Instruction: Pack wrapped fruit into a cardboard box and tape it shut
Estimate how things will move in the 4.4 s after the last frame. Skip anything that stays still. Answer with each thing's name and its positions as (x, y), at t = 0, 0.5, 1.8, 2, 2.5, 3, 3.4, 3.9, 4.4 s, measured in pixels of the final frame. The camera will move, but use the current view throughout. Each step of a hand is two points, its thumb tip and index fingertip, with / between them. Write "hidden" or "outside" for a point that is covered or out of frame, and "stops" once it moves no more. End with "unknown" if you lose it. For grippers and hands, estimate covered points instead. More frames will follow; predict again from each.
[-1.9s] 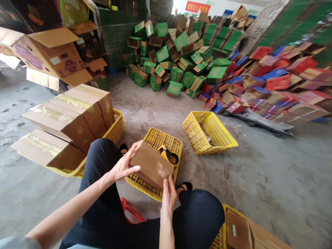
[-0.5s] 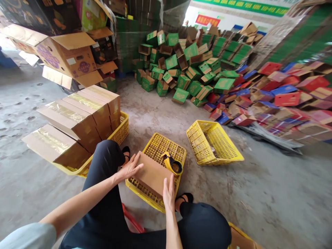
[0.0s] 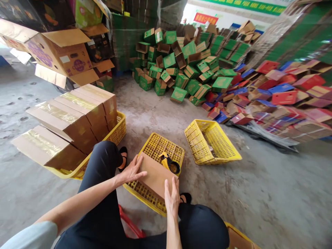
left hand: (145, 174)/(142, 155) (149, 191)/(147, 165) (142, 190)/(149, 176) (144, 194)/(150, 177) (142, 192)/(149, 179) (139, 194)/(147, 181) (146, 190)/(149, 174) (149, 188)/(149, 170) (142, 195)/(149, 186)
right hand: (166, 181)/(173, 178) (151, 186)/(157, 174) (157, 200)/(160, 188) (150, 199)/(154, 187) (147, 182)/(149, 170) (133, 169)/(133, 160) (157, 179)/(162, 170) (156, 185)/(165, 180) (154, 197)/(154, 188)

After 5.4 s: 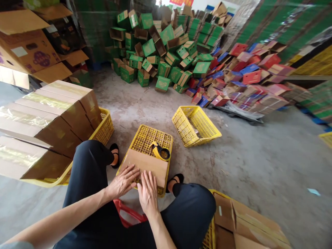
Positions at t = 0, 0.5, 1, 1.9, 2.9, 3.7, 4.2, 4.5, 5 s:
small brown cardboard box: (145, 169) (146, 168) (152, 166) stops
left hand: (136, 184)/(141, 172) (131, 162)/(127, 153) (139, 161)/(134, 150) (143, 177)/(147, 168) (143, 180)/(143, 162) (138, 172)/(135, 157) (148, 189)/(152, 173) (144, 177)/(146, 164) (146, 169)/(148, 158)
right hand: (139, 184)/(142, 172) (167, 172)/(166, 167) (172, 173)/(171, 166) (144, 174)/(146, 166) (147, 175)/(152, 166) (145, 177)/(153, 167) (146, 178)/(153, 169) (149, 175)/(153, 167) (142, 165)/(147, 158)

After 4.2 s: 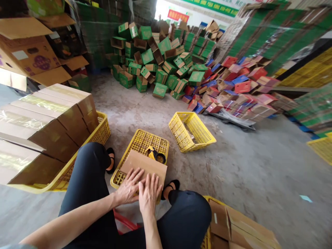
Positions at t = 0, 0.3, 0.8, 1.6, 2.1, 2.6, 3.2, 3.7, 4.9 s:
left hand: (143, 194)/(147, 178) (138, 182)/(141, 168) (141, 173)/(143, 162) (142, 181)/(142, 166) (136, 183)/(142, 174) (137, 166)/(136, 155) (139, 178)/(143, 166) (136, 182)/(143, 173) (137, 171)/(136, 158)
right hand: (140, 183)/(148, 174) (144, 180)/(148, 172) (137, 170)/(142, 162) (147, 177)/(156, 171) (135, 183)/(141, 173) (154, 172)/(161, 167) (138, 174)/(144, 166) (135, 183)/(140, 173) (152, 175)/(160, 170)

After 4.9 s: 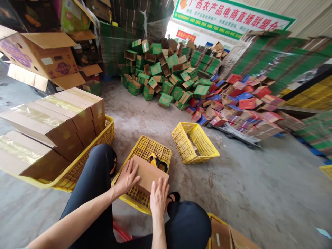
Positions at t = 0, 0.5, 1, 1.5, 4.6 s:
small brown cardboard box: (147, 176) (146, 177) (147, 177) (148, 177) (156, 184)
left hand: (139, 176)/(139, 164) (140, 196)/(146, 184) (135, 185)/(140, 177) (129, 178)/(131, 165) (138, 173)/(137, 170)
right hand: (153, 182)/(161, 178) (139, 191)/(145, 182) (136, 189)/(141, 179) (130, 169)/(132, 162) (169, 195)/(175, 185)

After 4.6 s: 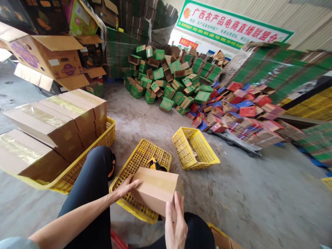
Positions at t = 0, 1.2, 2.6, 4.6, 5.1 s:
small brown cardboard box: (156, 191) (148, 190) (148, 184) (148, 189) (146, 189)
left hand: (138, 178)/(136, 175) (133, 198)/(142, 185) (145, 189)/(150, 178) (144, 193)/(143, 169) (141, 193)/(141, 170)
right hand: (169, 203)/(175, 192) (142, 211)/(155, 195) (142, 192)/(147, 181) unknown

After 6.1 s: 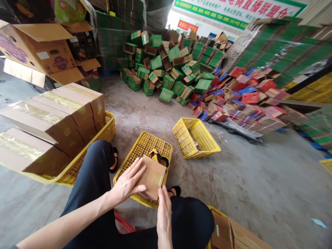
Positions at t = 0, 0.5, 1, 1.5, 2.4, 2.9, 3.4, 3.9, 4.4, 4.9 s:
left hand: (145, 190)/(147, 166) (149, 196)/(155, 179) (143, 194)/(151, 180) (135, 185)/(141, 171) (135, 173)/(139, 163) (134, 166)/(141, 165) (125, 163)/(130, 162) (136, 178)/(134, 165) (142, 183)/(138, 166) (143, 183)/(138, 167)
right hand: (161, 188)/(162, 181) (154, 197)/(161, 185) (157, 188)/(162, 174) (137, 186)/(152, 170) (156, 191)/(166, 179) (145, 186)/(161, 174) (125, 173)/(132, 164) (136, 182)/(138, 170) (149, 187)/(151, 176) (159, 189)/(163, 179)

